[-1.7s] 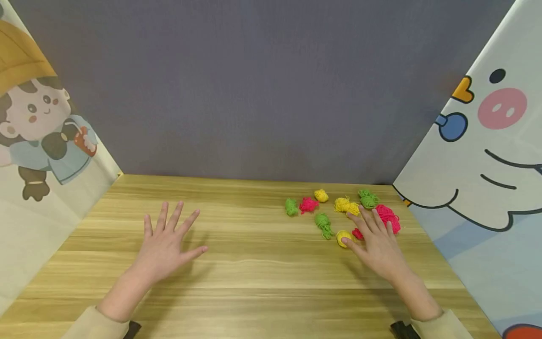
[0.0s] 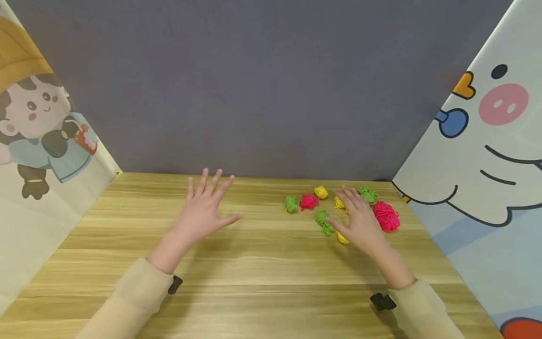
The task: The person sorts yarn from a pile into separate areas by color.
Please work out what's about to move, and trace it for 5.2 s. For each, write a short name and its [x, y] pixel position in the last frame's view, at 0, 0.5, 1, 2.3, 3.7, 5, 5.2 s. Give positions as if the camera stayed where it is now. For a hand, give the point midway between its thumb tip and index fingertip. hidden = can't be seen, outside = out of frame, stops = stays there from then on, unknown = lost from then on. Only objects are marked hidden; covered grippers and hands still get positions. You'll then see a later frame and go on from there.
small green yarn ball: [291, 204] [291, 204] [291, 204] [291, 206] [289, 211] [278, 199] [275, 197]
left hand: [238, 197] [264, 195] [278, 193] [294, 207] [292, 212] [281, 200] [278, 198]
right hand: [334, 207] [328, 206] [324, 211] [325, 220] stops

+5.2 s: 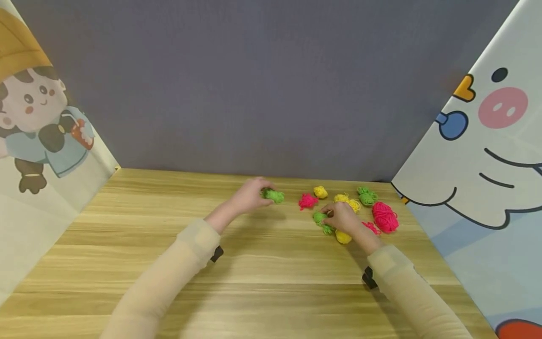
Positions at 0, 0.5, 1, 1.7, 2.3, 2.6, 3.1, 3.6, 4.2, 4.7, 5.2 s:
small green yarn ball: [274, 196] [263, 189] [246, 182] [220, 183] [206, 186] [202, 189] [197, 194] stops
left hand: [277, 197] [265, 190] [248, 184] [221, 184] [205, 187] [200, 190] [194, 195] stops

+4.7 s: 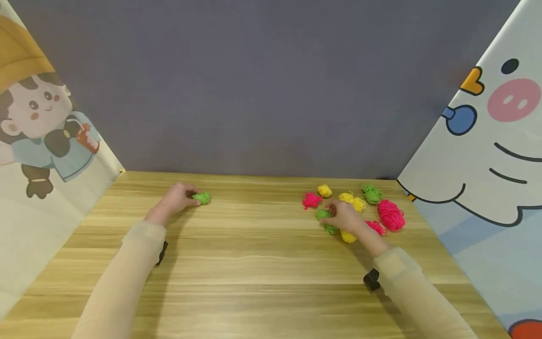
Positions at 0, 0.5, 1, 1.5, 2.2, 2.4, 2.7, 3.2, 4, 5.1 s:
green yarn ball with loose tail: [324, 218] [324, 218] [321, 215] [311, 209] [284, 204] [275, 202] [262, 200] [244, 199] [224, 200] [215, 213]
right hand: [326, 215] [326, 217] [322, 216] [312, 211] [285, 205] [276, 204] [262, 200] [246, 200] [226, 202] [216, 214]

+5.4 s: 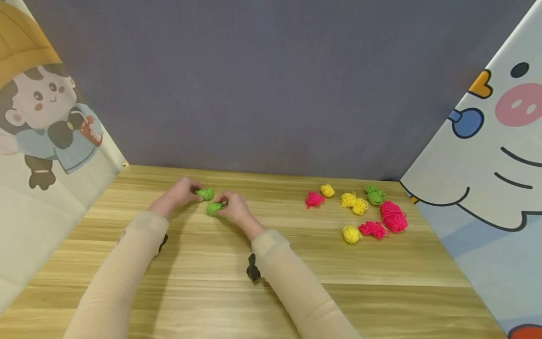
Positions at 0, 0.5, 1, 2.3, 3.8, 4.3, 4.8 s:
left hand: [203, 195] [203, 195] [203, 195] [205, 193] [210, 206] stops
right hand: [216, 209] [212, 207] [221, 205] [293, 175] [370, 176] [378, 181] [382, 187]

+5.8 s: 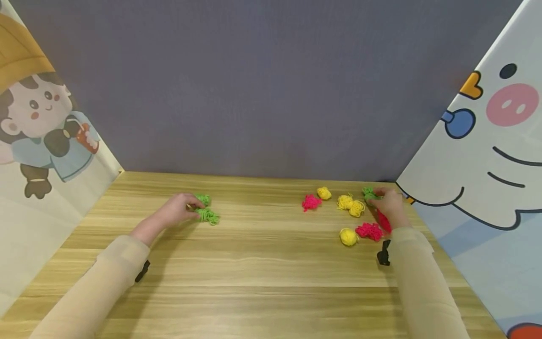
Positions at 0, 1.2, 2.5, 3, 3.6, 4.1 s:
loose green yarn bundle: [370, 195] [368, 194] [367, 185] [362, 179] [356, 175] [350, 174]
right hand: [375, 197] [374, 200] [374, 190] [370, 184] [364, 178] [357, 177]

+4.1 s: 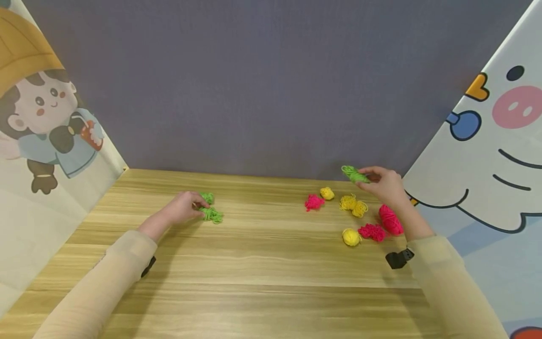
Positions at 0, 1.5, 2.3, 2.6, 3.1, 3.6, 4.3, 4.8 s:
loose green yarn bundle: [355, 174] [312, 177] [272, 178] [259, 179] [242, 186] [231, 191] [224, 199] [221, 203]
right hand: [361, 178] [318, 181] [278, 184] [265, 186] [246, 191] [234, 195] [227, 202] [225, 208]

